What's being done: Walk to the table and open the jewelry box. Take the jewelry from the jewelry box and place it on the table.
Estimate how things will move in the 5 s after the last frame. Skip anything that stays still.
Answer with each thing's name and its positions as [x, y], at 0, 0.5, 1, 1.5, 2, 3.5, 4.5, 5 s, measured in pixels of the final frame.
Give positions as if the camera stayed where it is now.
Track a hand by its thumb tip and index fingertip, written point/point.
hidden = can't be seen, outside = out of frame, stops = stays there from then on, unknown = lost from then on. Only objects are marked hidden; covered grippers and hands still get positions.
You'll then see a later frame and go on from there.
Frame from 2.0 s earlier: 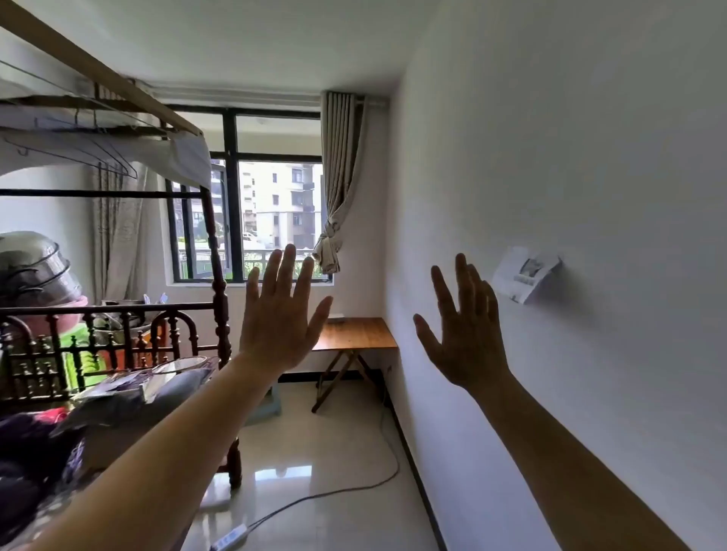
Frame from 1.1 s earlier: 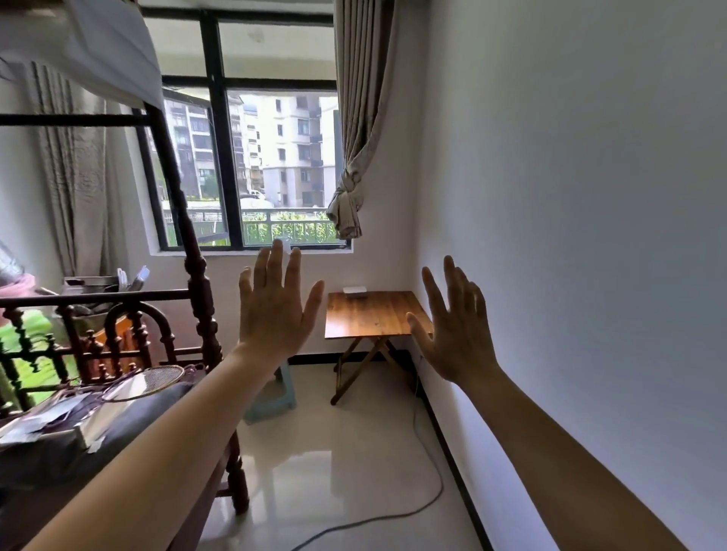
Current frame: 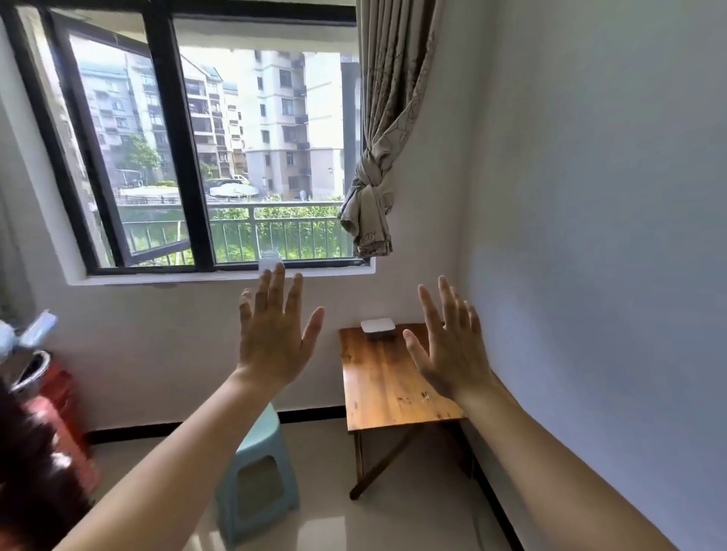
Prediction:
clear jewelry box with white lid: [378, 328] [378, 328] [378, 328] [378, 328] [378, 328] [362, 349] [362, 344] [362, 343]
left hand: [319, 307]/[296, 277] [292, 254]/[278, 242] [313, 249]/[308, 243] [356, 274]/[357, 269] [377, 295]/[379, 293] [356, 340]/[363, 343] [361, 332]/[363, 333] [366, 335]/[369, 329]
right hand: [407, 332]/[423, 287] [347, 266]/[358, 240] [349, 269]/[359, 248] [387, 286]/[402, 276] [401, 303]/[413, 304] [370, 360]/[382, 359] [366, 361]/[375, 358] [371, 358]/[375, 353]

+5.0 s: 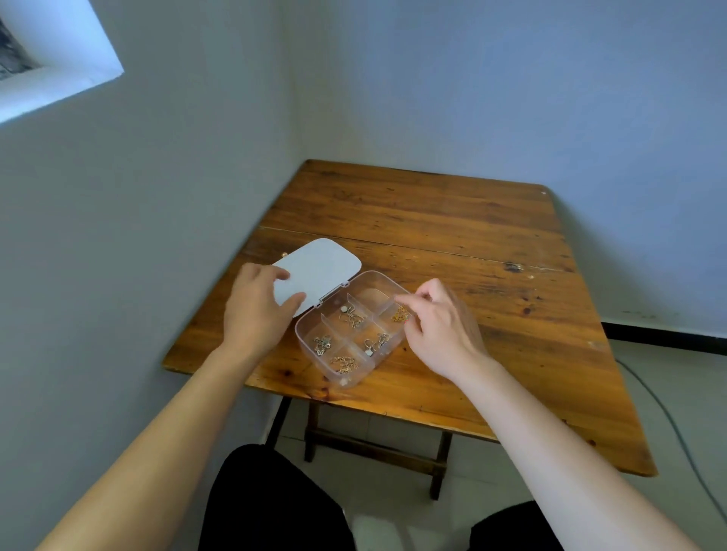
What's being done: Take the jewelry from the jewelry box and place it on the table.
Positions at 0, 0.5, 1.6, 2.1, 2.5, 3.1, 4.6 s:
small silver chain necklace: [321, 345] [326, 343] [363, 265] [420, 287] [454, 300] hidden [454, 302]
silver necklace with small pendant: [374, 344] hidden [463, 261] [527, 281] [507, 307] [512, 311] [512, 311]
silver necklace with round white pendant: [350, 315] [350, 315] [350, 315] [350, 315] [350, 315] [350, 315] [369, 280]
left hand: [302, 293]/[284, 272] [323, 339]/[323, 327] [371, 238]/[371, 239] [461, 265]/[460, 266] [448, 282]/[452, 279] [338, 310]/[342, 309] [339, 359]/[336, 360]
right hand: [407, 315]/[397, 297] [381, 330]/[376, 325] [487, 225]/[486, 231] [555, 242]/[548, 244] [528, 302]/[516, 311] [410, 293]/[403, 283] [380, 273]/[366, 263]

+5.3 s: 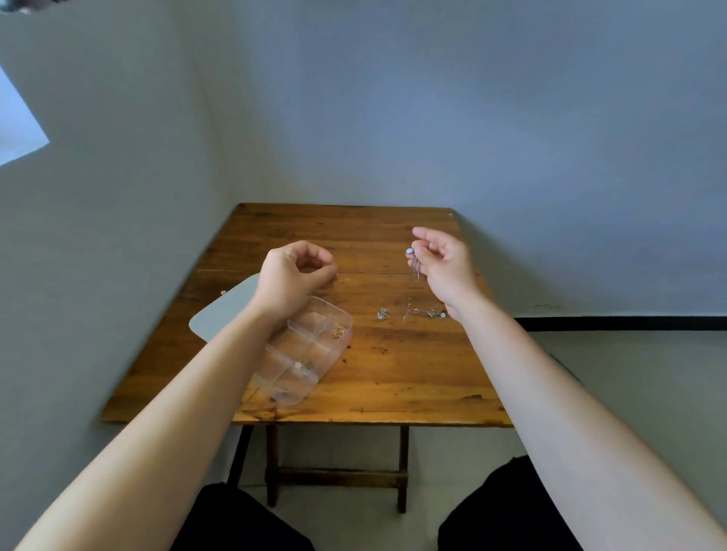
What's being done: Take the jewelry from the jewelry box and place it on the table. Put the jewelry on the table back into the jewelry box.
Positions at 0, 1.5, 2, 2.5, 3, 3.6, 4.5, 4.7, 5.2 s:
rose-gold pendant necklace: [307, 352] [392, 376] stops
silver necklace with round white pendant: [413, 266] [457, 351] stops
gold necklace with red pendant: [337, 331] [337, 331] [354, 310] [373, 288] [393, 264] [423, 264] [408, 274] stops
left hand: [333, 270]/[330, 267] [316, 331]/[322, 320] [294, 344]/[305, 324] [296, 342]/[306, 322] [300, 332]/[305, 319] [364, 303]/[367, 298] [366, 295]/[363, 297] [382, 303]/[380, 297] [377, 355]/[373, 344]
right hand: [419, 247]/[414, 231] [400, 336]/[389, 324] [341, 322]/[337, 320] [330, 337]/[328, 321] [391, 253]/[389, 246] [423, 254]/[418, 244] [450, 286]/[438, 278] [458, 305]/[447, 297] [459, 351]/[468, 340]

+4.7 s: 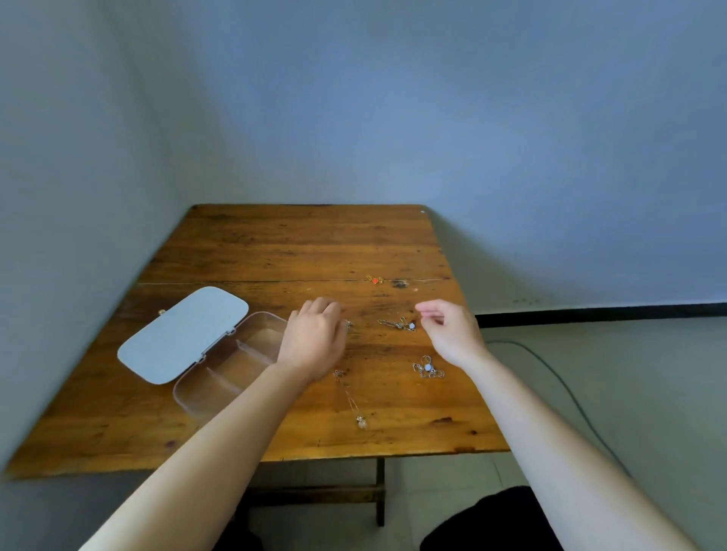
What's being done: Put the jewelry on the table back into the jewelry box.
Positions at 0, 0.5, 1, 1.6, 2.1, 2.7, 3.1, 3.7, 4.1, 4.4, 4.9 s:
rose-gold pendant necklace: [351, 400] [351, 400] [348, 403] [282, 339] [197, 293] [235, 361] stops
silver necklace with round white pendant: [427, 368] [427, 368] [420, 365] [353, 320] [283, 273] [262, 312] [265, 339] stops
left hand: [341, 319]/[341, 310] [337, 379]/[334, 364] [331, 380]/[334, 374] [259, 301]/[270, 302] [182, 249]/[189, 241] [200, 316]/[209, 310] [215, 314]/[223, 312] [268, 316]/[269, 308] [338, 335]/[352, 307] [341, 340]/[350, 333] [340, 341]/[346, 333]
right hand: [426, 317]/[414, 307] [428, 368]/[438, 354] [423, 372]/[428, 371] [405, 308]/[401, 308] [291, 227]/[290, 229] [257, 267]/[255, 270] [262, 305]/[249, 309] [373, 319]/[371, 305] [400, 335]/[399, 309] [400, 344]/[396, 330] [407, 344]/[398, 326]

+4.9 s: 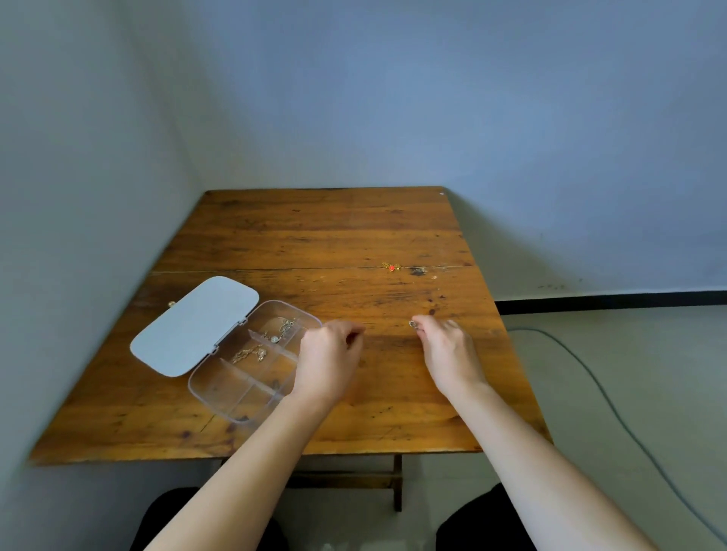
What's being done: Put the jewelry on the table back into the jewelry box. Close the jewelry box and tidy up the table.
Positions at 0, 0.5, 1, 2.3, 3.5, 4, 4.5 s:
silver necklace with small pendant: [413, 325] [377, 310] [288, 307] hidden hidden [308, 346] [308, 346]
gold necklace with red pendant: [392, 268] [392, 268] [392, 268] [392, 268] [419, 254] stops
left hand: [354, 333]/[361, 325] [276, 356]/[283, 344] [271, 365]/[276, 357] [359, 292]/[349, 270] [357, 291]/[347, 270] [204, 311]/[160, 293] [128, 329]/[102, 336]
right hand: [425, 335]/[416, 317] [385, 295]/[387, 281] [300, 286]/[298, 271] [401, 279]/[407, 267] [421, 261]/[425, 245] [333, 314]/[348, 293] [295, 347]/[321, 326]

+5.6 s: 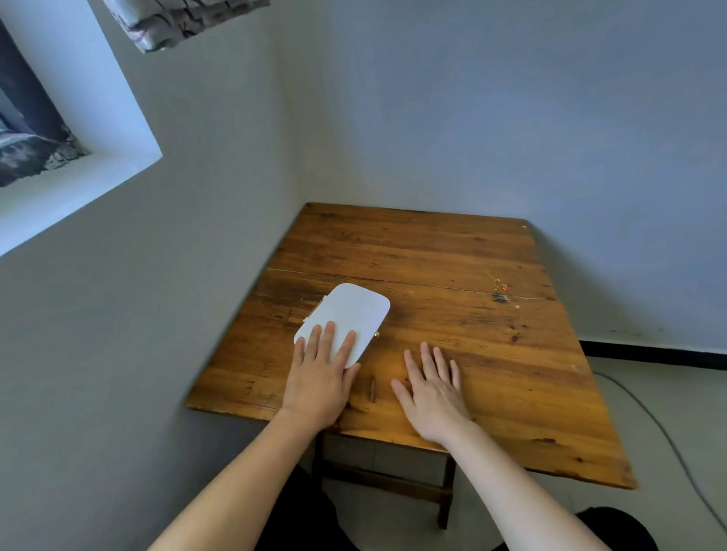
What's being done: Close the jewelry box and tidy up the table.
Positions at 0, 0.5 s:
clear jewelry box with white lid: [342, 325] [267, 290]
left hand: [356, 363]/[348, 327] [290, 314]/[275, 290]

